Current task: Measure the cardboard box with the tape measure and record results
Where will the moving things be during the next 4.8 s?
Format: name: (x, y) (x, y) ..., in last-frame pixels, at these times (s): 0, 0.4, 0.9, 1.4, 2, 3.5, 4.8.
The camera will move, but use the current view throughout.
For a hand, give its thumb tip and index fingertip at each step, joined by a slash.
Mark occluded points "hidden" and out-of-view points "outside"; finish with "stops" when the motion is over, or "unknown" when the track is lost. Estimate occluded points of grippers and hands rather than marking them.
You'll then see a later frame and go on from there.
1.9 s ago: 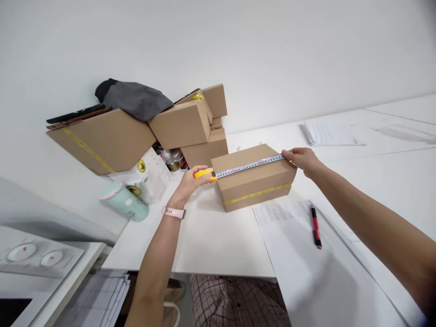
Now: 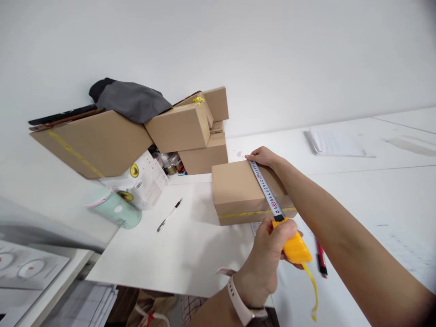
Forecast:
yellow tape measure: (294, 243) (288, 244) (215, 243) (209, 201) (249, 229) (235, 276) (205, 239)
small cardboard box with yellow tape: (251, 191) (251, 191) (251, 191) (257, 183) (252, 168) (247, 181) (249, 176)
left hand: (296, 222)/(291, 227) (292, 223)/(288, 228) (220, 237)/(213, 224) (207, 189)/(211, 189) (258, 222)/(254, 217) (242, 292)/(240, 255) (211, 243)/(200, 220)
right hand: (244, 159)/(256, 162) (244, 159)/(254, 163) (302, 162)/(293, 166) (281, 158)/(284, 159) (273, 147)/(261, 138) (257, 175)/(260, 165) (309, 236)/(305, 230)

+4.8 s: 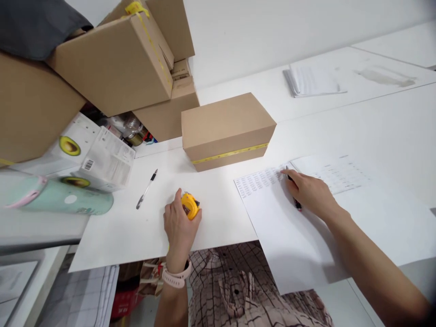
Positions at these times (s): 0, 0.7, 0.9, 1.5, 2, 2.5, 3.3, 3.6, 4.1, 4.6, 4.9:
red and black pen: (292, 189) (287, 189) (283, 190) (287, 188) (287, 189) (288, 188) (287, 187) (289, 187) (289, 187) (290, 188) (277, 190)
left hand: (196, 208)/(180, 190) (273, 216)/(265, 201) (271, 216)/(263, 201) (271, 217)/(264, 201) (271, 217)/(264, 200) (271, 217)/(264, 200) (271, 217)/(264, 200) (270, 217)/(264, 201) (271, 217)/(263, 201) (271, 217)/(264, 200) (239, 211)/(242, 203)
right hand: (286, 179)/(282, 175) (259, 179)/(260, 188) (256, 185)/(261, 184) (259, 187)/(268, 194) (258, 187)/(270, 194) (259, 187)/(270, 194) (260, 186)/(270, 192) (261, 186)/(272, 192) (262, 186)/(272, 192) (267, 177)/(270, 179) (278, 179)/(268, 175)

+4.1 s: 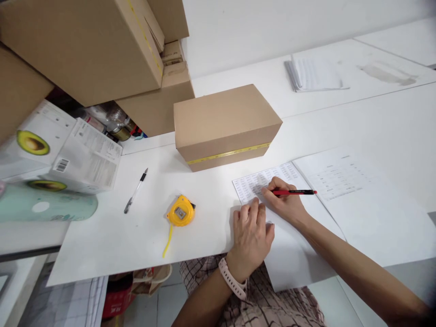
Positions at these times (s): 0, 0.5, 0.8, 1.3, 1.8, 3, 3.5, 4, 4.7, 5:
yellow tape measure: (181, 212) (181, 212) (181, 212) (185, 209) (208, 214) hidden hidden hidden (214, 216) (229, 177)
red and black pen: (292, 192) (294, 193) (278, 192) (266, 190) stops
left hand: (271, 222)/(263, 205) (271, 222)/(264, 204) (239, 218)/(243, 210) (195, 209)/(181, 194) (203, 213)/(203, 175) unknown
right hand: (262, 189)/(273, 195) (268, 179)/(271, 182) (280, 181)/(269, 176) outside (237, 195)/(219, 200) (256, 97)/(257, 110) (253, 99)/(255, 112) (251, 101)/(256, 113) (223, 74)/(230, 92) (215, 83)/(221, 93)

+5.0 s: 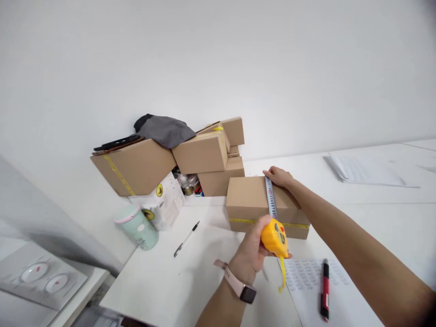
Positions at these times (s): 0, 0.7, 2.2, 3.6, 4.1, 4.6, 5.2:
yellow tape measure: (275, 238) (283, 232) (233, 209) (312, 272) (302, 287) outside outside
small cardboard box with yellow tape: (264, 205) (264, 205) (280, 200) (274, 193) (274, 196) (269, 204) (269, 204)
left hand: (271, 214)/(276, 224) (280, 208)/(285, 220) (232, 196)/(233, 196) (321, 261)/(311, 252) (311, 287)/(294, 259) outside outside/(271, 276)
right hand: (263, 170)/(267, 176) (263, 171)/(268, 176) (306, 171)/(310, 178) (282, 164)/(293, 171) (291, 166)/(298, 175) (356, 211)/(317, 213) (330, 285)/(332, 287)

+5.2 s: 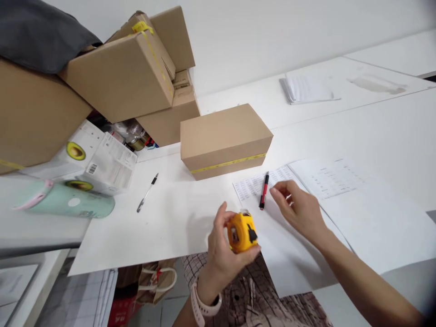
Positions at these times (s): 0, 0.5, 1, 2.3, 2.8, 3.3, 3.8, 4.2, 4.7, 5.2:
yellow tape measure: (242, 233) (213, 200) (207, 200) stops
red and black pen: (264, 190) (270, 192) (280, 186) (286, 181) (286, 181) (287, 180) (289, 179) (287, 179) (289, 179) (295, 186)
left hand: (251, 243)/(224, 203) (215, 202)/(213, 185) (292, 235)/(273, 205) stops
right hand: (269, 193)/(270, 193) (275, 190)/(267, 186) (263, 184)/(264, 188) (263, 185)/(274, 191) (264, 184)/(274, 191) (264, 183)/(275, 190) (266, 183)/(276, 190) (265, 183)/(277, 190) (266, 182)/(277, 189) (292, 184)/(280, 176)

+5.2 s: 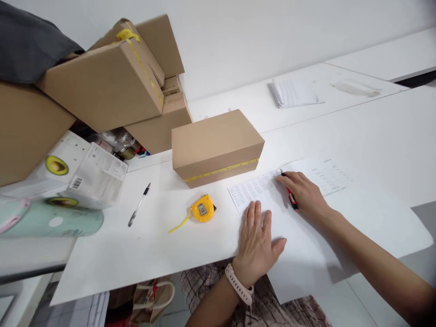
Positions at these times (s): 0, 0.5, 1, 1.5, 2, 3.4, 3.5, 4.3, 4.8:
yellow tape measure: (203, 209) (206, 208) (222, 208) (150, 148) (155, 147) (218, 207) (222, 210) (245, 192) (237, 201)
red and black pen: (290, 192) (286, 203) stops
left hand: (284, 239)/(271, 213) (212, 216)/(204, 200) (226, 217)/(213, 192) (146, 140)/(147, 144) (150, 139)/(151, 144) (214, 195)/(221, 190) (215, 195)/(225, 191) (243, 179)/(242, 178) (238, 192)/(236, 183)
right hand: (286, 189)/(274, 181) (265, 206)/(252, 203) (252, 187)/(255, 191) (252, 119)/(258, 124) (243, 121)/(248, 130) (217, 131)/(216, 133) (216, 130)/(215, 132) (196, 127)/(194, 129) (198, 115)/(195, 113)

